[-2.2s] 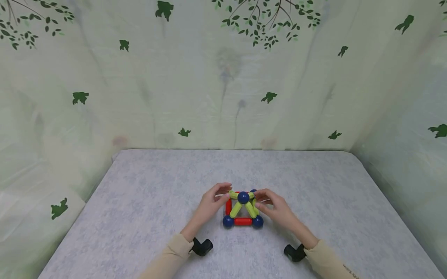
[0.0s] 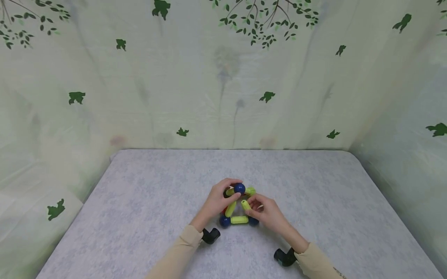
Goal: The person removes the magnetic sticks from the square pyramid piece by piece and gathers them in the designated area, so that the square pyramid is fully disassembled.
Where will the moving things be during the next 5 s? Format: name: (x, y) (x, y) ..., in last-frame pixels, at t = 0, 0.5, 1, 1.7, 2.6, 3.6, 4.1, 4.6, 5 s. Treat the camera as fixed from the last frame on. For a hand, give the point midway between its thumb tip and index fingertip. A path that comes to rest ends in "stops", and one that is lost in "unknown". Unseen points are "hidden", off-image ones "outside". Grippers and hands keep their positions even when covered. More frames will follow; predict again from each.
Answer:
blue magnetic ball: (240, 189) (242, 192) (243, 191) (241, 192) (244, 199) (224, 170) (228, 167) stops
blue magnetic ball: (225, 222) (225, 222) hidden hidden hidden (226, 198) stops
blue magnetic ball: (254, 221) (255, 223) (235, 226) (227, 224) stops
lime green magnetic ball: (251, 191) hidden hidden (255, 221) (256, 229) stops
lime green magnetic stick: (230, 209) (231, 212) (231, 197) stops
lime green magnetic stick: (247, 206) (248, 211) (238, 212) (231, 213) stops
lime green magnetic stick: (247, 191) (253, 194) (252, 201) (248, 208) (249, 216) stops
lime green magnetic stick: (230, 192) (233, 194) hidden hidden (251, 200) (247, 202) stops
lime green magnetic stick: (240, 220) (240, 222) (228, 217) hidden hidden (226, 211) stops
red magnetic stick: hidden (254, 208) (247, 217) (241, 221) (241, 227) stops
red magnetic stick: hidden hidden hidden (248, 200) (254, 212) stops
left hand: (236, 188) (239, 192) (239, 191) (238, 191) (240, 198) (219, 170) (222, 166) (218, 168) (225, 194)
right hand: (239, 208) (244, 192) (243, 200) (241, 208) (242, 198) stops

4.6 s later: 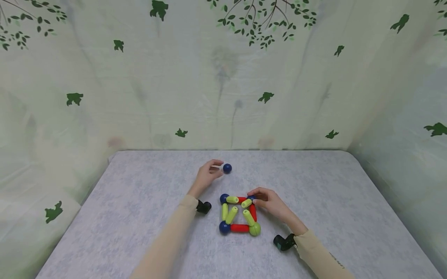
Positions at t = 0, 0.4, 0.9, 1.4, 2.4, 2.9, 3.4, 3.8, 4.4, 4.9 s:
lime green magnetic stick: (233, 199) (233, 199) (232, 198) (228, 189) (199, 171) stops
lime green magnetic stick: (232, 215) (232, 215) (232, 215) (232, 215) (232, 215) (232, 215) (232, 216) (230, 212) (200, 185) (198, 178)
left hand: (217, 168) (224, 195) (228, 199) (223, 189) (193, 172) (199, 176) (228, 215) (225, 210) (195, 185) (191, 177)

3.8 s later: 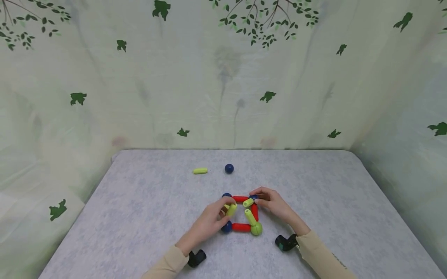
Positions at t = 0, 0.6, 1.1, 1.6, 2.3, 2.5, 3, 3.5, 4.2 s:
lime green magnetic stick: (231, 211) (202, 184) (200, 177) stops
lime green magnetic stick: (250, 217) (250, 217) (250, 217) (250, 217) (250, 217) (247, 220) (233, 209) (200, 181) (200, 179)
left hand: (227, 209) (197, 184) (193, 176) (194, 175) (241, 217) (240, 220) (224, 209) (192, 181) (193, 178)

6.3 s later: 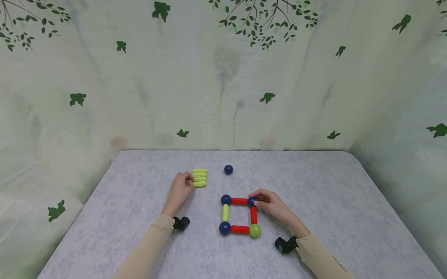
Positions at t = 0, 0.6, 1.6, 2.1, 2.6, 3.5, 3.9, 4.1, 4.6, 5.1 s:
blue magnetic ball: (226, 200) (226, 200) (227, 194) (235, 181) (237, 175) stops
red magnetic stick: (240, 201) (240, 201) (240, 201) (240, 201) (240, 201) (242, 202) (213, 193) (201, 191) (200, 189) (198, 188)
left hand: (189, 184) (222, 202) (225, 196) (230, 179) (232, 175) (234, 202) (207, 194) (194, 192) (200, 191) (226, 212)

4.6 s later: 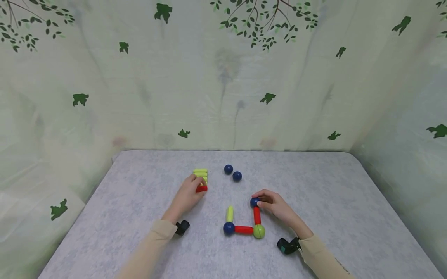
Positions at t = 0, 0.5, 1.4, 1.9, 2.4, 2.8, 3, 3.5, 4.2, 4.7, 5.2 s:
blue magnetic ball: (229, 229) (229, 229) (229, 229) (229, 229) (229, 229) (231, 224) (230, 224) (223, 192) (225, 178) stops
lime green magnetic stick: (230, 214) (229, 214) (221, 208) (199, 195) stops
left hand: (200, 191) (226, 211) (216, 209) (191, 195) (212, 209) (229, 228) (229, 227) (221, 193) (221, 176) (235, 214) (242, 231)

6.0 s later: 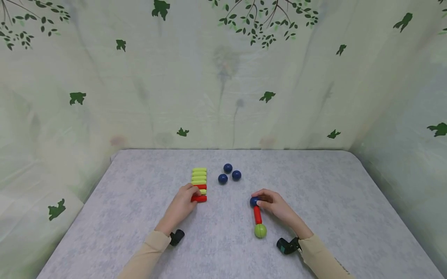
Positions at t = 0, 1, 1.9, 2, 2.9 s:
blue magnetic ball: (254, 201) (259, 209) stops
lime green magnetic ball: (261, 231) (235, 219) (231, 188) stops
red magnetic stick: (258, 215) (248, 213) stops
left hand: (192, 199) (233, 220) (227, 188) (228, 185) (240, 215)
right hand: (248, 199) (251, 203) (251, 209) stops

